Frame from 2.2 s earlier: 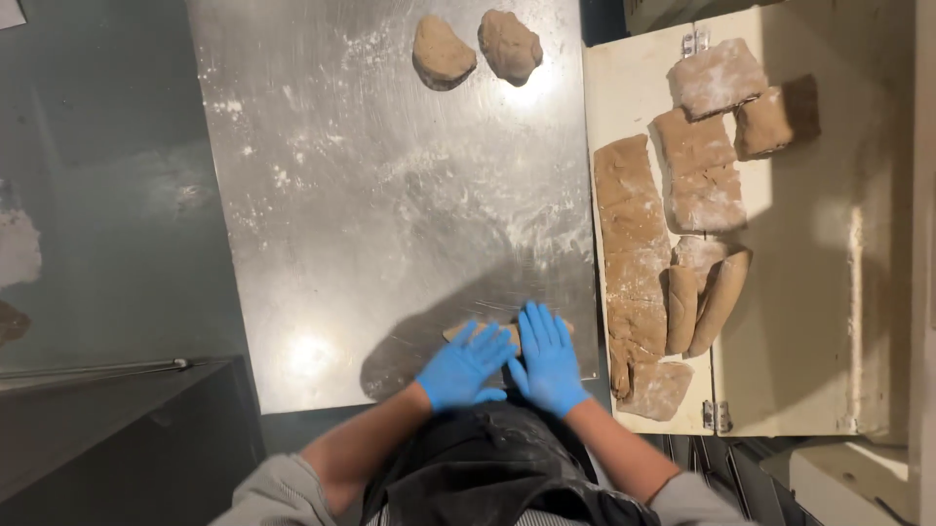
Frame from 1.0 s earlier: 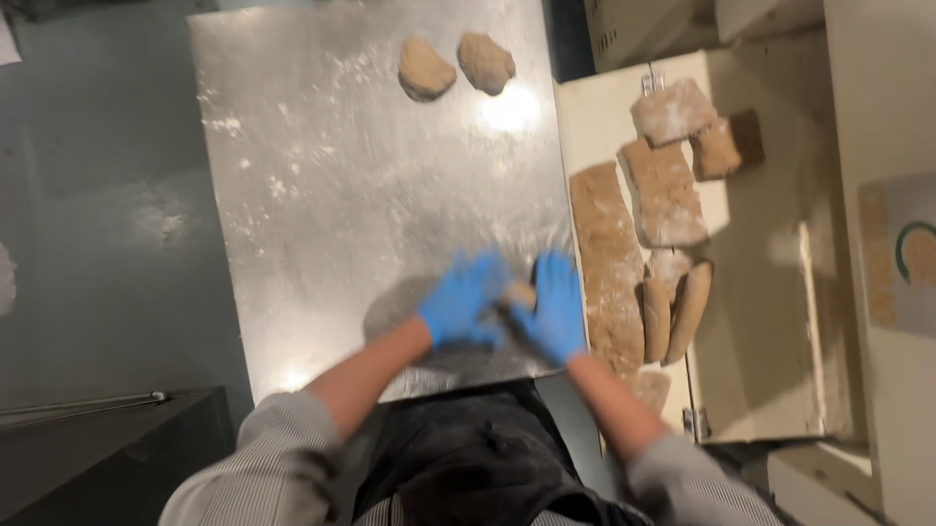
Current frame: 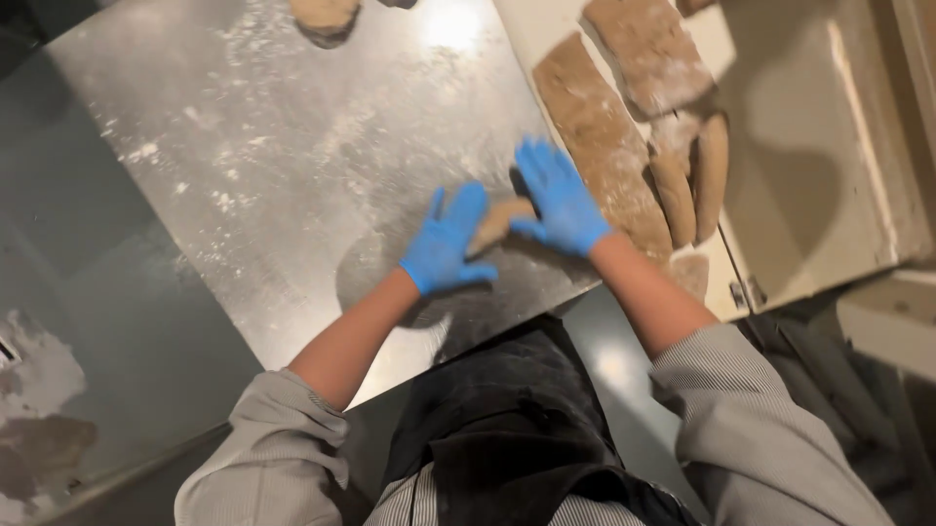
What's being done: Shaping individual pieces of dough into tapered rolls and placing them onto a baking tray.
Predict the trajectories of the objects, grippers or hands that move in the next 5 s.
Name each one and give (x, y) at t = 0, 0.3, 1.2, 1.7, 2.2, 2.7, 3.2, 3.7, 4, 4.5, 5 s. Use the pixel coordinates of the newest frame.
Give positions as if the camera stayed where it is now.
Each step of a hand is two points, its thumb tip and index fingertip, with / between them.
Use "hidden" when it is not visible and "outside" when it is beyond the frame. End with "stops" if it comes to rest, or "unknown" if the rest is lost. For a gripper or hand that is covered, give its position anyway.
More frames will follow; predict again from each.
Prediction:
tapered dough roll: (500, 221) (523, 200) outside outside outside outside outside hidden hidden hidden hidden
tapered dough roll: hidden hidden hidden hidden hidden hidden hidden hidden outside (711, 122) (543, 170)
left hand: (497, 277)/(491, 204) (536, 224)/(528, 193) outside outside outside outside outside outside outside (758, 393)/(771, 370) (460, 182)/(457, 171)
right hand: (512, 225)/(524, 154) (723, 258)/(744, 223) outside outside outside outside outside outside (922, 424)/(887, 395) (694, 148)/(702, 146) (565, 196)/(563, 167)

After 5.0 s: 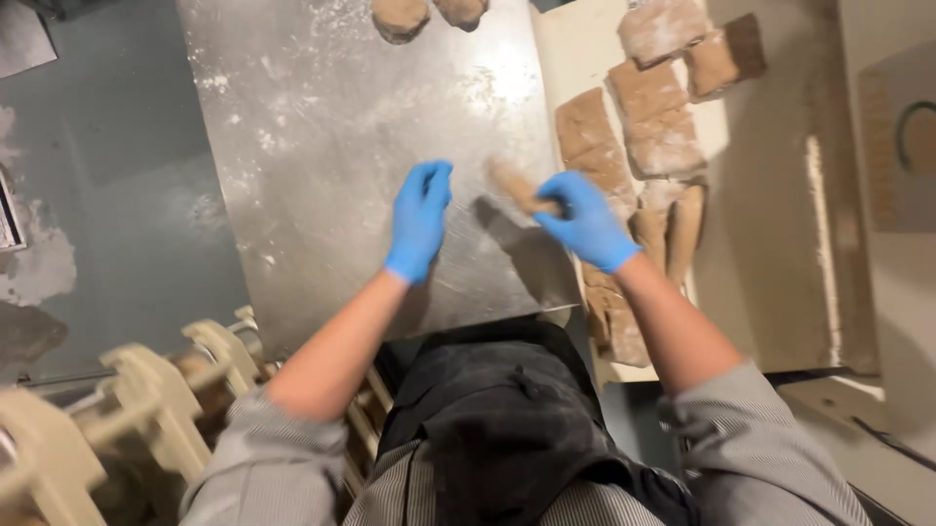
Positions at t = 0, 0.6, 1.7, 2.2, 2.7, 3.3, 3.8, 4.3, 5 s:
tapered dough roll: (524, 190) (482, 265) (474, 248) (482, 269) (477, 263) (481, 234) (489, 227) (692, 421) outside
left hand: (449, 176)/(451, 169) (480, 267)/(470, 230) (477, 257)/(447, 219) (477, 275)/(473, 239) (471, 287)/(455, 227) (467, 277)/(478, 222) (471, 268)/(473, 221) (682, 413)/(677, 409) outside
right hand: (540, 220)/(543, 195) (484, 270)/(511, 234) (484, 248)/(517, 205) (488, 271)/(493, 231) (500, 285)/(513, 238) (491, 240)/(528, 177) (497, 246)/(532, 181) (715, 521)/(774, 500) outside

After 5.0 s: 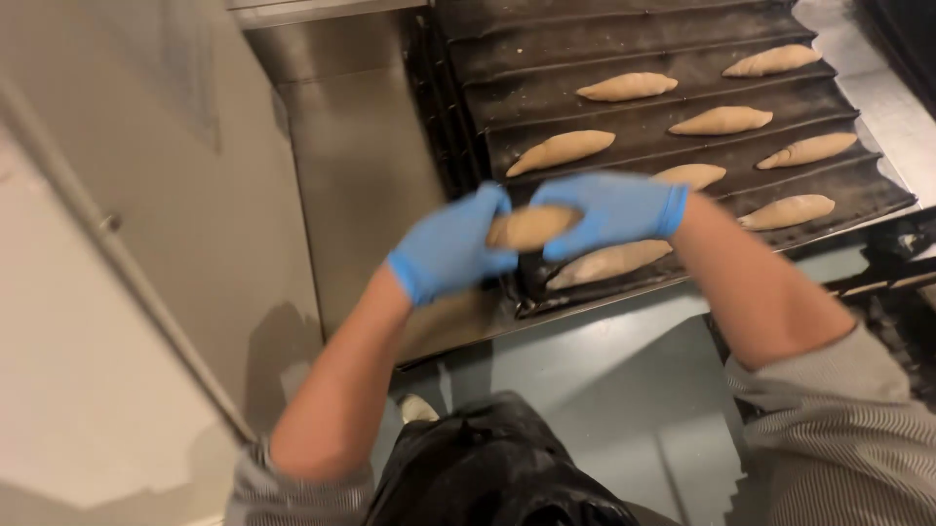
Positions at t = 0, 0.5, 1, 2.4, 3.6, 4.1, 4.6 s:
tapered dough roll: (532, 226) (510, 46) stops
left hand: (515, 253)/(498, 210) (482, 68)/(486, 53) (442, 193)/(419, 161) outside outside outside outside
right hand: (545, 251)/(535, 203) (533, 56)/(518, 33) (543, 35)/outside outside outside outside outside

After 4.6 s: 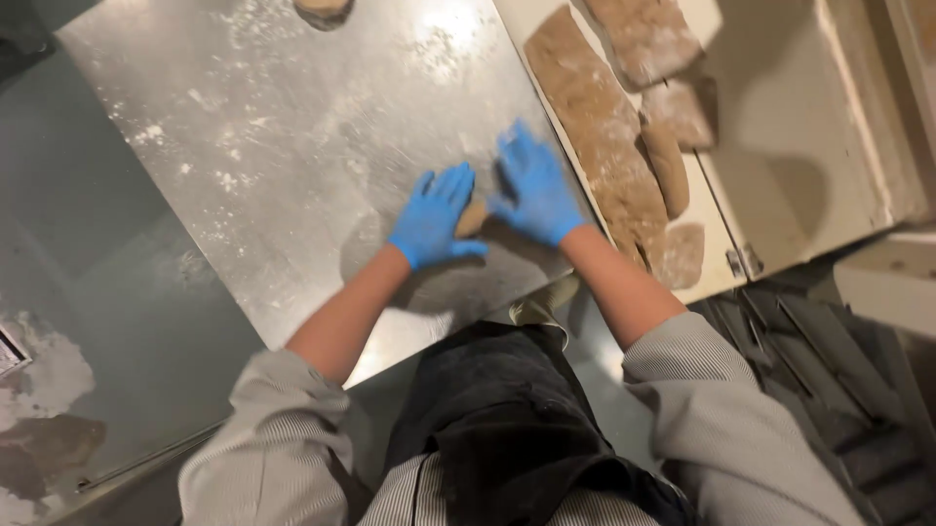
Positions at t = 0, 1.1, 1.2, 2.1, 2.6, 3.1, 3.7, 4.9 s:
tapered dough roll: (471, 216) outside outside outside outside hidden hidden hidden
tapered dough roll: (665, 168) hidden hidden hidden hidden hidden (674, 141) (469, 192)
left hand: (490, 256)/(484, 181) outside outside outside outside outside (660, 427)/(630, 384) (471, 158)/(440, 129)
right hand: (503, 195)/(510, 144) outside outside outside outside outside (630, 137)/(648, 120) (487, 148)/(513, 99)

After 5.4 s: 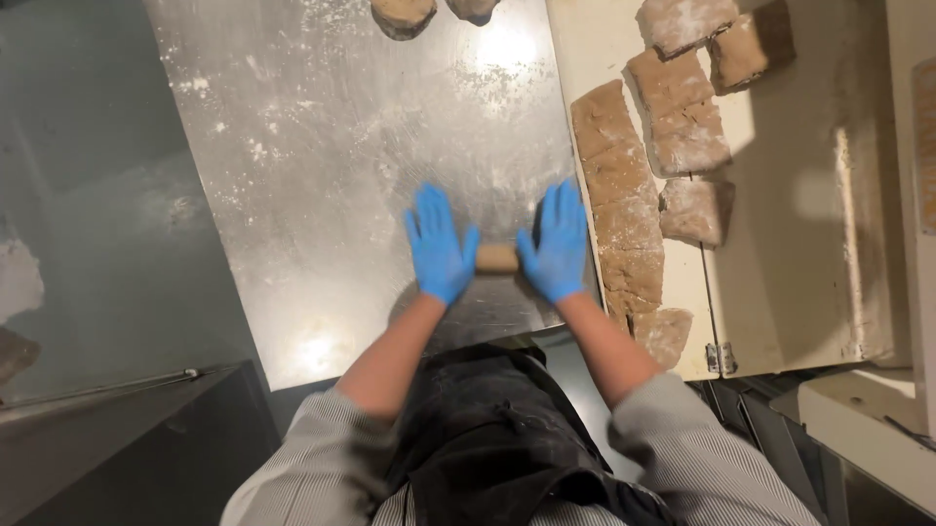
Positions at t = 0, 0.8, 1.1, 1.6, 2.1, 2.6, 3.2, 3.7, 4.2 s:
tapered dough roll: (497, 259) (492, 267) (533, 279) outside outside outside hidden hidden hidden
floured square dough piece: (695, 210) (695, 210) (695, 210) (695, 210) (695, 210) (695, 210) (695, 210) (695, 210) (689, 179)
left hand: (474, 234)/(442, 199) (493, 301)/(496, 252) (546, 294)/(546, 270) outside outside outside outside outside (603, 467)/(597, 424)
right hand: (515, 242)/(547, 198) (492, 262)/(503, 222) (665, 317)/(703, 292) outside outside outside outside (788, 426)/(769, 403) (664, 168)/(677, 168)

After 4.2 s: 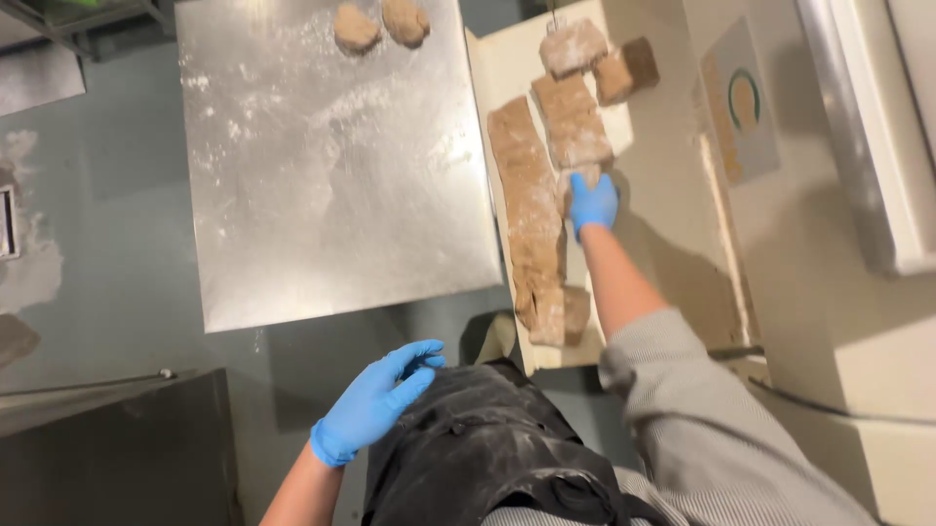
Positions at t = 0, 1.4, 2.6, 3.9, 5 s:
floured square dough piece: (585, 183) (420, 209) outside hidden hidden
thick brown dough piece: (611, 76) (611, 76) (611, 76) (491, 119) (369, 216)
left hand: (428, 370)/(441, 344) (415, 221)/(424, 157) (367, 185)/(374, 148) (406, 124)/(414, 117) (396, 211)/(409, 186)
right hand: (567, 175)/(584, 180) (450, 189)/(473, 191) outside (511, 112)/(527, 102) (405, 162)/(410, 178)

